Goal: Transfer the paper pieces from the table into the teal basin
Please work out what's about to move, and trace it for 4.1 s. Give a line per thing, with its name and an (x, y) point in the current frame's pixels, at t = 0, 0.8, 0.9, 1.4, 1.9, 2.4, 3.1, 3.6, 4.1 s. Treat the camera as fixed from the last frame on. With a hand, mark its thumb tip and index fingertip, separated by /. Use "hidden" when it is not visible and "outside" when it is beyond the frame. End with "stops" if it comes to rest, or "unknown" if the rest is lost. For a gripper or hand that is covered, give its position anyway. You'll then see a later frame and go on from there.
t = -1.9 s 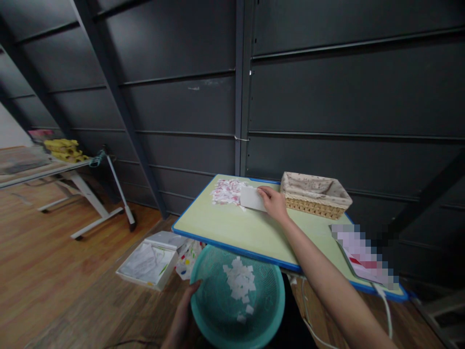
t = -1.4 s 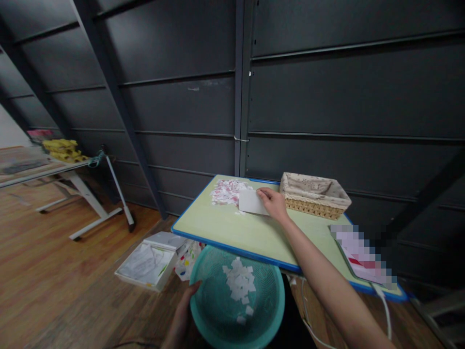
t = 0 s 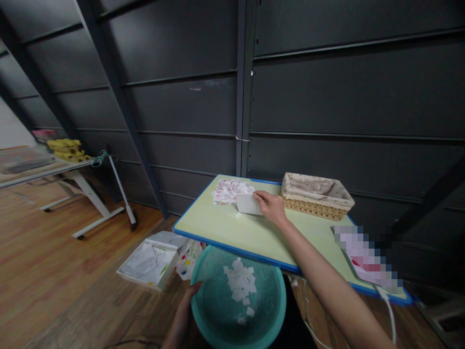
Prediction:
small cluster of white paper pieces: (239, 214) (239, 215) (239, 215) (238, 216) (238, 216) (235, 218) (234, 220) stops

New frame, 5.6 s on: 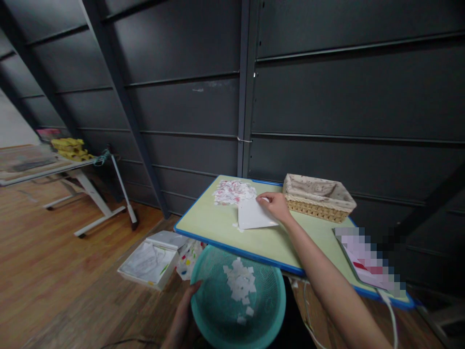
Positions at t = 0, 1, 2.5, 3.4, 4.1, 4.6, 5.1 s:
white scraper card: (255, 213) (254, 211) (255, 216) (252, 224) (255, 211) (256, 213) (254, 218)
small cluster of white paper pieces: (238, 227) (235, 225) (238, 235) (236, 244) hidden hidden hidden
right hand: (259, 199)/(256, 200) (259, 197)/(256, 199) (260, 201)/(256, 203) (251, 208)/(250, 212) (259, 197)/(256, 199) (260, 199)/(257, 201) (256, 203)/(253, 206)

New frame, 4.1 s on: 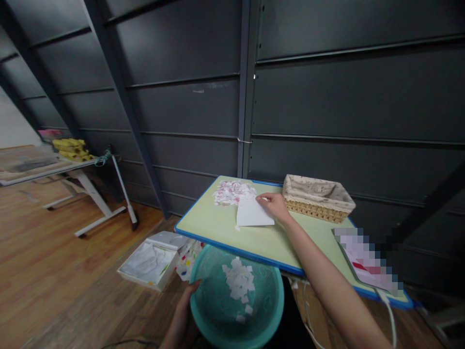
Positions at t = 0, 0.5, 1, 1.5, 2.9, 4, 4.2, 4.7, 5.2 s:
white scraper card: (254, 211) (256, 213) (254, 218) (257, 208) (263, 202) (254, 202) (253, 201) (243, 204) (247, 203)
right hand: (258, 198)/(256, 200) (260, 200)/(256, 202) (256, 204)/(253, 206) (262, 196)/(259, 198) (271, 191)/(268, 192) (261, 194)/(257, 193) (260, 195)/(256, 194) (251, 202)/(245, 200) (255, 198)/(251, 196)

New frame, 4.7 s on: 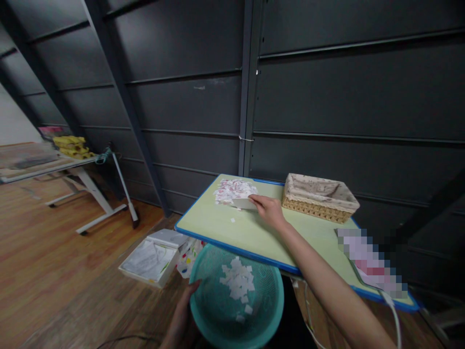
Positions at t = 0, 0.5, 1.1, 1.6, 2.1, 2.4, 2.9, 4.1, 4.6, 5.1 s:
white scraper card: (245, 203) (248, 202) (245, 203) (246, 205) (245, 213) (247, 214) (244, 229) (252, 204) (265, 200) (278, 199)
small cluster of white paper pieces: (232, 220) (232, 220) (232, 220) (232, 222) (229, 229) (229, 234) (229, 250) hidden hidden hidden
right hand: (252, 201)/(247, 199) (257, 197)/(253, 194) (255, 198)/(249, 196) (254, 198)/(249, 197) (252, 199)/(248, 202) (252, 199)/(249, 202) (245, 211)/(244, 213) (259, 196)/(257, 199) (272, 191)/(270, 194) (286, 205)/(282, 205)

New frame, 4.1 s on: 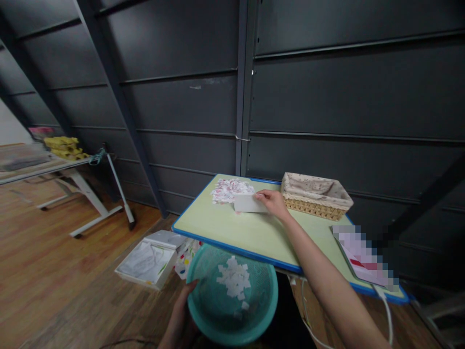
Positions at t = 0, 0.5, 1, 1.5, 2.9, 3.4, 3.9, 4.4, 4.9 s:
teal plastic basin: (232, 293) (232, 292) (230, 293) (232, 295) (237, 299) (248, 300) (247, 304) stops
white scraper card: (249, 204) (262, 199) (274, 198) (261, 209) (263, 220) (260, 200) (264, 204) (262, 203) (260, 205)
left hand: (203, 282)/(206, 272) (203, 281)/(203, 274) (204, 282)/(201, 279) (207, 295)/(201, 287) (208, 297)/(207, 288) (212, 285)/(216, 279) (219, 297)/(228, 291) (215, 293)/(228, 287) (220, 295)/(227, 290)
right hand: (256, 195)/(254, 198) (269, 190)/(267, 193) (283, 203)/(279, 204) (273, 212)/(266, 213) (273, 215)/(269, 218) (269, 193)/(265, 190) (274, 197)/(269, 196) (272, 196)/(268, 195) (270, 199)/(267, 198)

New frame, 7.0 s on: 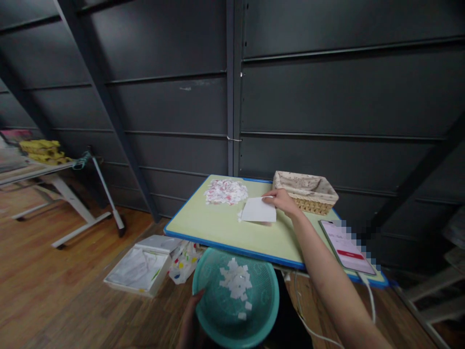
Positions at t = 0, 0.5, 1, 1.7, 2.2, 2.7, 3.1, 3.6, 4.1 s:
white scraper card: (259, 209) (258, 208) (259, 213) (257, 215) (263, 218) (256, 215) (253, 220) (262, 198) (260, 207)
small cluster of white paper pieces: (240, 217) (241, 223) (239, 230) (239, 230) (239, 232) (235, 229) (233, 236) hidden hidden
left hand: (208, 291)/(210, 283) (206, 288)/(209, 280) (210, 288)/(205, 283) (206, 286)/(209, 283) (209, 288)/(209, 279) (208, 289)/(209, 282) (207, 287)/(210, 283) (205, 286)/(207, 277) (207, 285)/(205, 274)
right hand: (265, 200)/(262, 200) (264, 200)/(260, 200) (264, 204)/(260, 203) (261, 205)/(258, 205) (264, 208)/(260, 207) (260, 206)/(256, 206) (256, 211)/(252, 210) (270, 189)/(267, 190) (266, 197)/(261, 199)

